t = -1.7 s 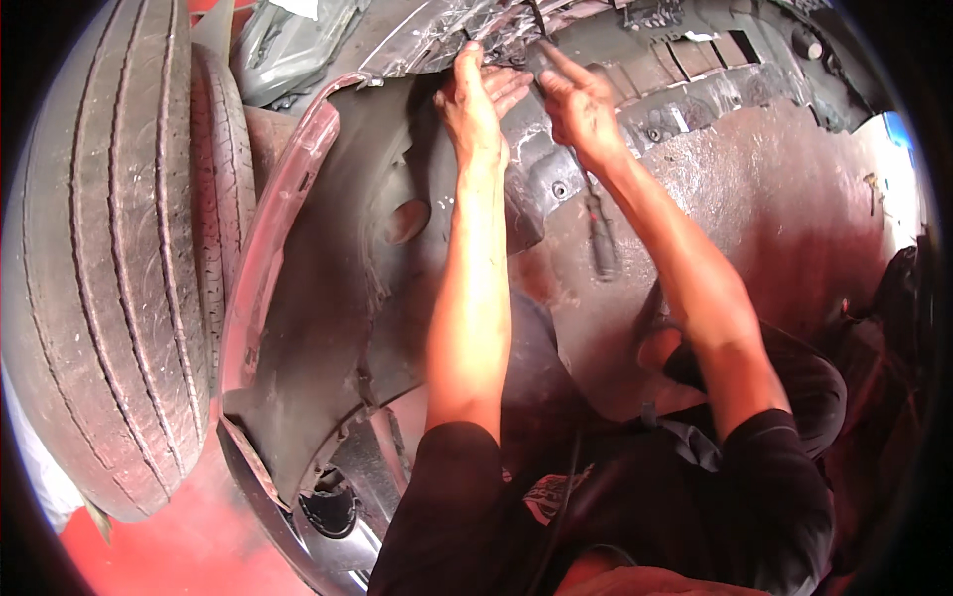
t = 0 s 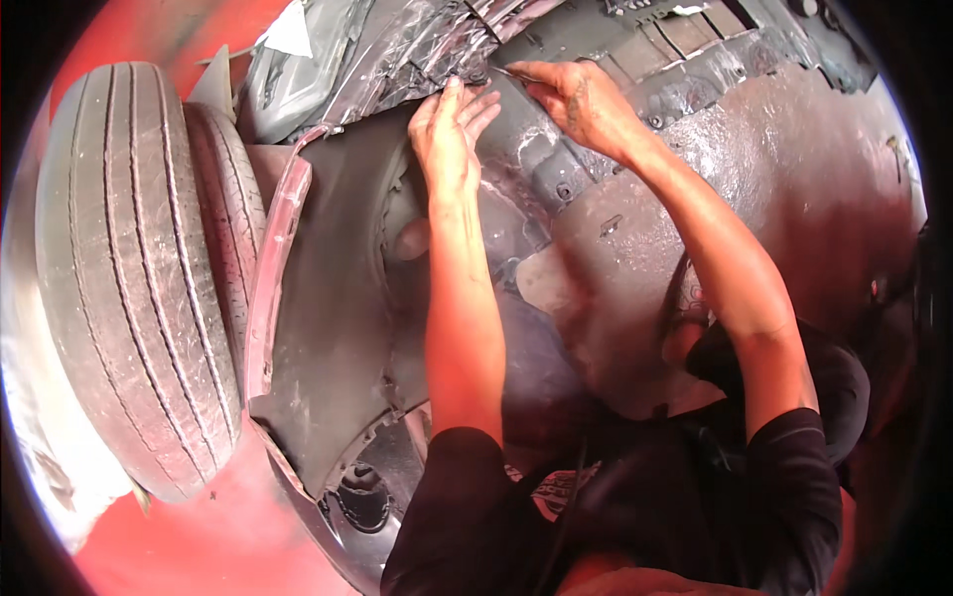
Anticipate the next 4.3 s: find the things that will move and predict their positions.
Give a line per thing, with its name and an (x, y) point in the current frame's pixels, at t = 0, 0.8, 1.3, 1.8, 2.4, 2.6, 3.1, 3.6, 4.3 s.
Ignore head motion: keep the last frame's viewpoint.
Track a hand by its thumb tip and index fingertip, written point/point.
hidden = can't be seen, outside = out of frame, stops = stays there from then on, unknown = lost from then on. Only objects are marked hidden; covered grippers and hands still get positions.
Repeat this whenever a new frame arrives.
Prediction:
long screwdriver with dark handle: (603, 119) (673, 87) (666, 41) (640, 52) (611, 66) (653, 21) hidden hidden (590, 106)
left hand: (449, 80)/(470, 82) (472, 79)/(485, 69) (481, 77)/(490, 67) (486, 82)/(491, 74) (489, 82)/(492, 72) (489, 80)/(492, 68) (501, 82)/(505, 72) (495, 75)/(500, 69) (491, 77)/(496, 69)
right hand: (537, 88)/(521, 68) (524, 66)/(498, 56) (546, 70)/(545, 62) (502, 66)/(511, 60) (529, 65)/(514, 54) (519, 64)/(510, 53) (496, 61)/(506, 57) (519, 47)/(535, 40) (487, 66)/(492, 58)

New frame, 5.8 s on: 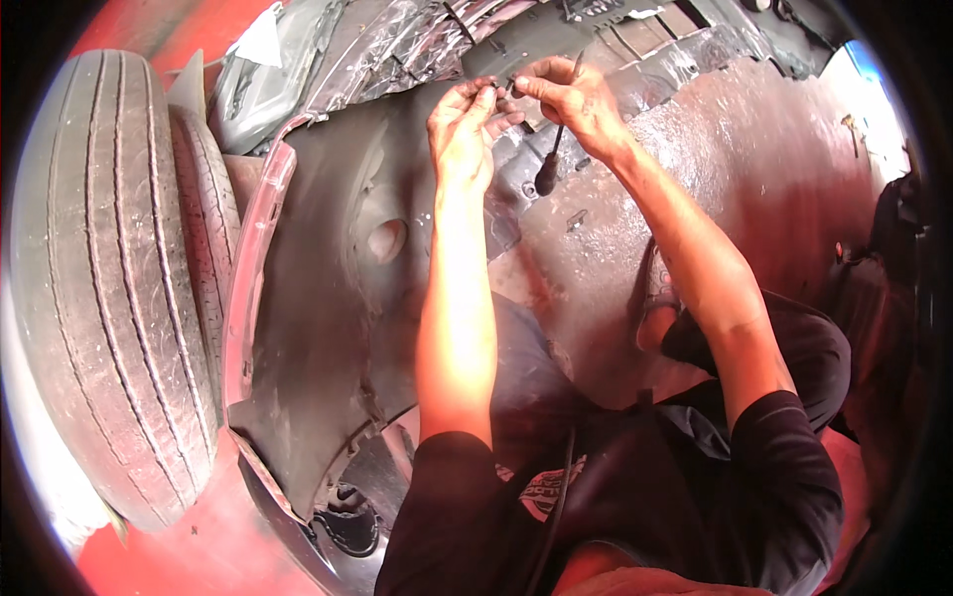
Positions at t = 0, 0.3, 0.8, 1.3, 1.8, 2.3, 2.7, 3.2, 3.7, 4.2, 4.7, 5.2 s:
long screwdriver with dark handle: (557, 145) (573, 157) (561, 147) (587, 156) (580, 154) (573, 158) (590, 154) (587, 163) (670, 100) (762, 178) (835, 278) hidden
small black plastic clip: (505, 88) (504, 91) (518, 92) (524, 97) (530, 100) (535, 96) (535, 92) (547, 110) (511, 137) hidden hidden hidden
left hand: (486, 91)/(492, 84) (496, 92)/(502, 86) (509, 100)/(510, 91) (512, 95)/(518, 87) (521, 97)/(526, 91) (521, 98)/(528, 89) (522, 93)/(529, 86) (538, 106)/(544, 102) (498, 140)/(513, 124) (450, 462)/(448, 444) outside outside
right hand: (523, 84)/(522, 88) (517, 98)/(517, 92) (532, 93)/(527, 95) (539, 98)/(541, 101) (543, 100)/(543, 105) (549, 97)/(546, 101) (553, 99)/(548, 96) (556, 111)/(554, 104) outside (637, 142)/(633, 151) (810, 247)/(785, 243) (907, 367)/(884, 350)

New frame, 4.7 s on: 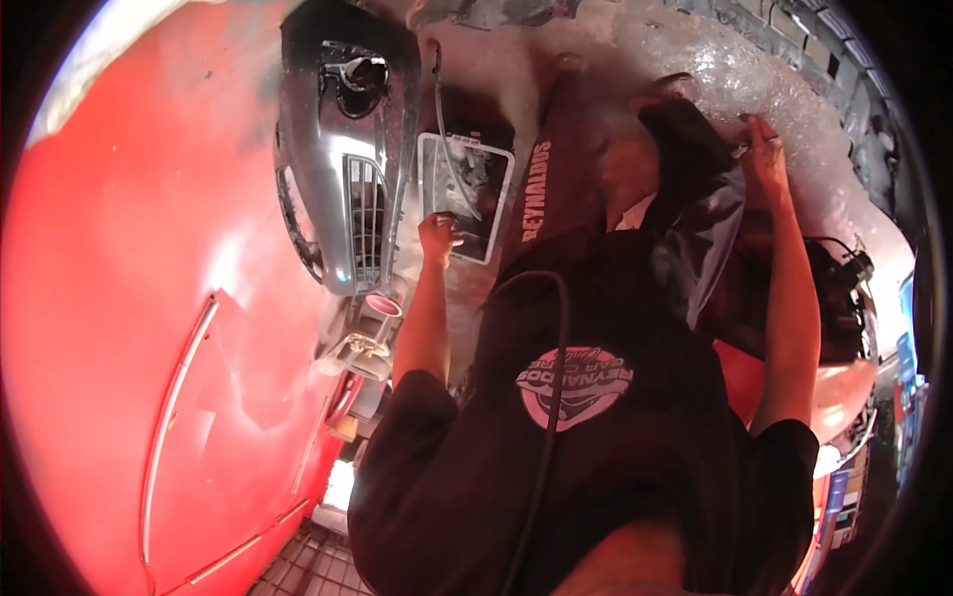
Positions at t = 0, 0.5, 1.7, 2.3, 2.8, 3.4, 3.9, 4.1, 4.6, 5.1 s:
long screwdriver with dark handle: (756, 149) (779, 217) (749, 253) (743, 197) (727, 156) (672, 12) outside outside outside outside
left hand: (452, 220)/(453, 217) (441, 250)/(438, 244) outside outside outside outside outside outside outside outside
right hand: (752, 118)/(744, 113) (766, 189)/(759, 184) (744, 251)/(736, 237) (747, 193)/(732, 181) (729, 160)/(719, 145) (673, 2)/outside outside outside outside outside

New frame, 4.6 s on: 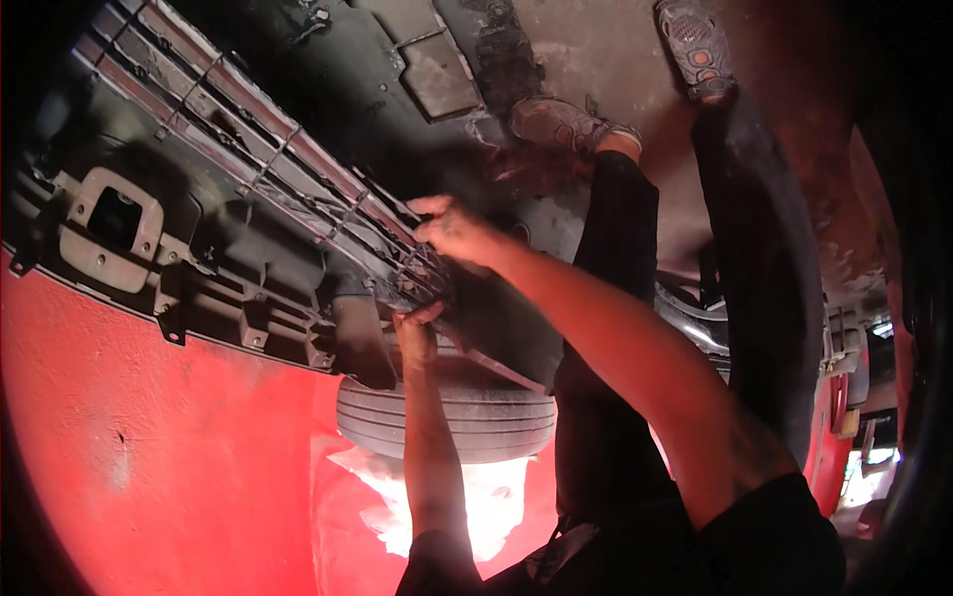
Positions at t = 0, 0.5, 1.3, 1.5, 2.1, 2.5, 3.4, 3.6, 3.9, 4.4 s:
long screwdriver with dark handle: (427, 222) (401, 204) (730, 491) (704, 498) (785, 579) hidden hidden hidden hidden hidden
left hand: (440, 308)/(427, 285) (433, 307)/(424, 284) (532, 325)/(483, 291) (559, 427)/(529, 384) outside outside/(602, 595) unknown
right hand: (415, 231)/(401, 210) (401, 217)/(370, 188) (714, 512)/(719, 462) (696, 533)/(717, 489) outside/(774, 559) unknown

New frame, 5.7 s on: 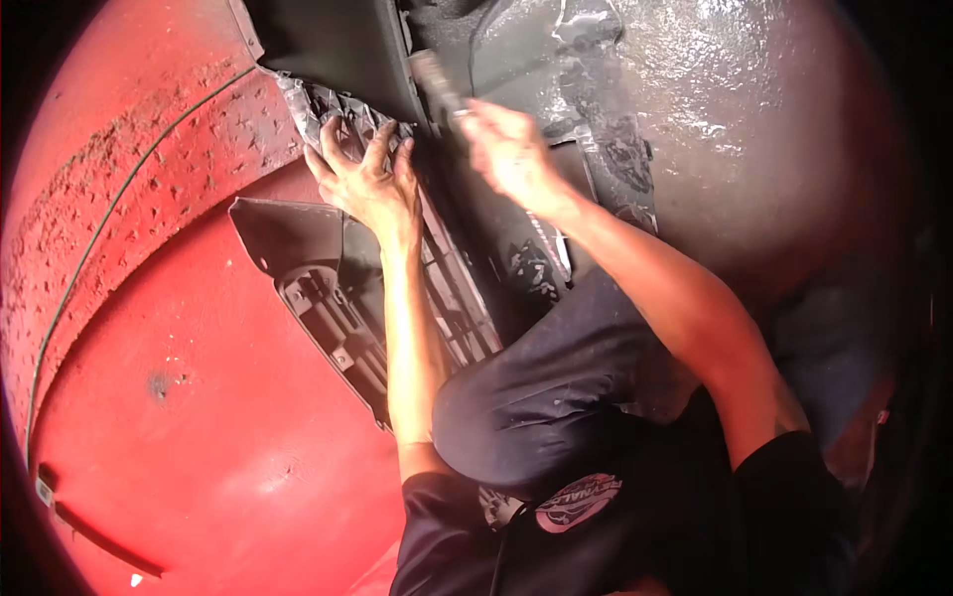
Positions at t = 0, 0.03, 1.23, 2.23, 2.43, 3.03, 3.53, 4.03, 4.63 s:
long screwdriver with dark handle: (476, 137) (497, 133) (568, 152) (427, 177) (552, 127) (568, 147) (584, 141) (579, 142) (475, 165)
left hand: (407, 144)/(388, 127) (408, 144)/(389, 125) (409, 156)/(344, 110) (408, 159)/(337, 122) (409, 155)/(344, 112) (408, 161)/(331, 122) (407, 151)/(323, 117) (418, 145)/(357, 111) (413, 147)/(401, 114)
right hand: (461, 130)/(453, 114) (485, 119)/(480, 101) (557, 141)/(547, 142) (422, 182)/(405, 175) (543, 118)/(536, 108) (563, 139)/(556, 152) (568, 133)/(566, 143) (575, 140)/(565, 143) (489, 158)/(481, 149)

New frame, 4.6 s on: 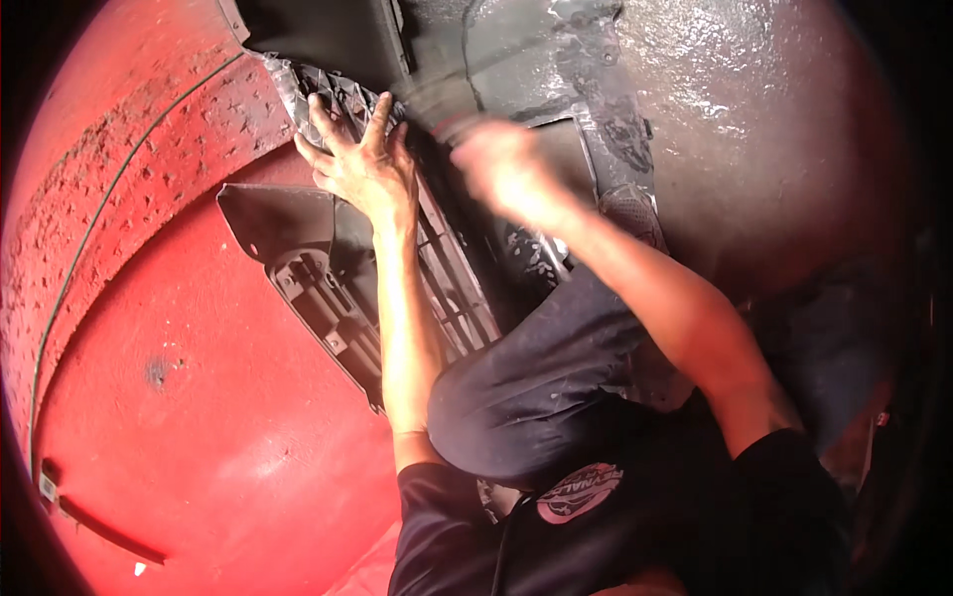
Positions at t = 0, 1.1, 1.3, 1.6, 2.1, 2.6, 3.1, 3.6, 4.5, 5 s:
long screwdriver with dark handle: (465, 146) (482, 133) (566, 122) (546, 115) (527, 110) (620, 127) (564, 126) (521, 96) (458, 80) (381, 99)
left hand: (402, 129)/(388, 96) (398, 133)/(369, 99) (402, 129)/(377, 94) (399, 140)/(369, 106) (395, 133)/(360, 106) (422, 140)/(419, 125) (429, 105)/(439, 83) (414, 91)/(427, 63) (421, 85)/(423, 82) (430, 75)/(426, 68)
right hand: (478, 139)/(470, 130) (475, 134)/(464, 119) (534, 113)/(531, 96) (534, 106)/(525, 93) (522, 123)/(517, 87) (630, 142)/(605, 124) (589, 162)/(563, 113) (587, 127)/(492, 75) (500, 70)/(447, 71) (358, 81)/(375, 83)

